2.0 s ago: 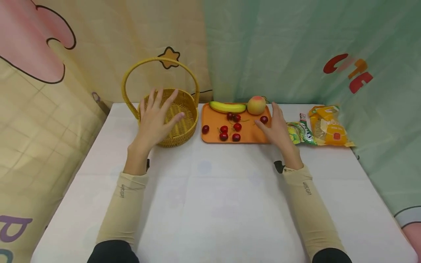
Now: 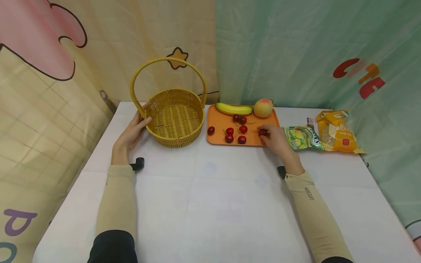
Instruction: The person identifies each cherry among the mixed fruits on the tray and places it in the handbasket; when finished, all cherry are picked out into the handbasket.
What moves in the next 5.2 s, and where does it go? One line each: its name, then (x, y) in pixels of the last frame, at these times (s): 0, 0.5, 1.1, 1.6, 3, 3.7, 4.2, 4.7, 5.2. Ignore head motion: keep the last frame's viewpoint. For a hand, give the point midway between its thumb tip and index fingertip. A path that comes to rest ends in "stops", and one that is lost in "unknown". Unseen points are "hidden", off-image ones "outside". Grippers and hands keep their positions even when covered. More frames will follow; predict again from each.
red cherry: (262, 132) (252, 124) (210, 109) (173, 137) stops
red cherry: (211, 131) (211, 131) (211, 131) (211, 131) (218, 121) (195, 119) (201, 122) stops
right hand: (259, 132) (248, 123) (205, 108) (203, 111) (214, 120) (191, 118) (207, 113) (237, 109) (242, 118)

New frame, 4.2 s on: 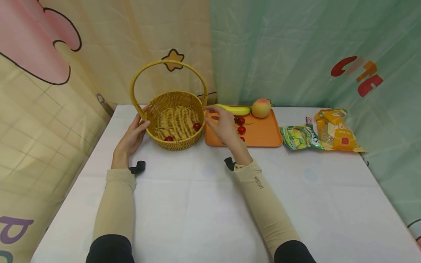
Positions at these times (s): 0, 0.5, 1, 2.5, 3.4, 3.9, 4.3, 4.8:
dark red cherry: (241, 121) (241, 120) (241, 120) (197, 119) (175, 135) stops
red cherry: (236, 119) (236, 119) (236, 119) (236, 119) (236, 119) (236, 119) (233, 120) (226, 125)
right hand: (204, 114) (235, 110) (240, 118) (193, 118) (203, 110) (226, 112) (228, 119) (222, 124)

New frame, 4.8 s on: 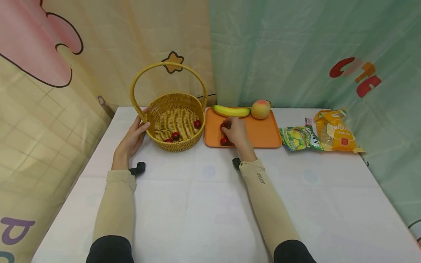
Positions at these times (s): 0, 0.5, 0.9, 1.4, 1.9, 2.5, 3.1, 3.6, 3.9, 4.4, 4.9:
red cherry: (225, 126) (222, 127) (217, 117) (189, 123) (176, 130) stops
bright red cherry: (227, 133) (227, 133) (227, 133) (227, 133) (227, 133) (227, 133) (227, 134) (228, 132) (225, 122) (203, 121) (174, 123)
right hand: (221, 125) (218, 127) (213, 116) (186, 123) (197, 117) (225, 113) (226, 129) (226, 131) (222, 122) (199, 121) (191, 124)

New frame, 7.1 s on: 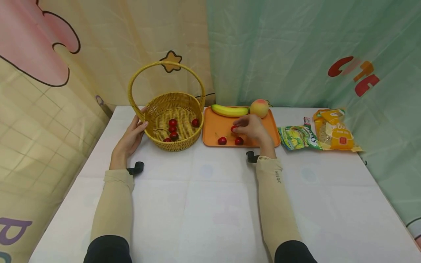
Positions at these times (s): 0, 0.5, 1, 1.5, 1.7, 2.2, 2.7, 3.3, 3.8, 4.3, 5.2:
bright red cherry: (234, 129) (224, 115) (195, 121) (195, 126) stops
dark red cherry: (222, 141) (222, 141) (222, 141) (222, 141) (222, 141) (222, 141) (223, 141) (223, 136) (215, 121) (201, 118) (171, 117)
right hand: (232, 127) (222, 113) (192, 120) (201, 115) (213, 112) (224, 121) (221, 137) (220, 136) (212, 121) (197, 118) (191, 118)

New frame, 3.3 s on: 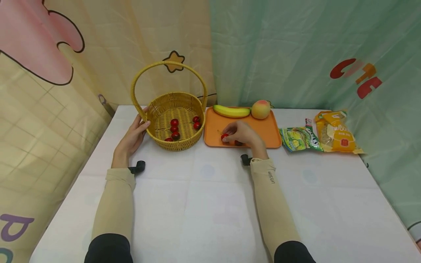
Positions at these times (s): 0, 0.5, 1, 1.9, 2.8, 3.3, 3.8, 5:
dark red cherry: (225, 137) (217, 121) (203, 118) (174, 115) stops
red cherry: (238, 142) (238, 142) (238, 142) (238, 142) (238, 142) (238, 142) (239, 141) (213, 139)
right hand: (222, 137) (214, 121) (199, 118) (193, 118) (228, 121) (239, 131) (238, 140) (214, 139)

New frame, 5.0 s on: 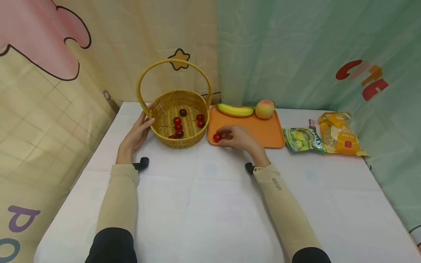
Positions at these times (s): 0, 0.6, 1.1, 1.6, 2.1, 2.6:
red cherry: (217, 137) (216, 134) (202, 107) (193, 127) stops
right hand: (217, 138) (212, 134) (198, 106) (195, 109) (230, 124) (242, 133)

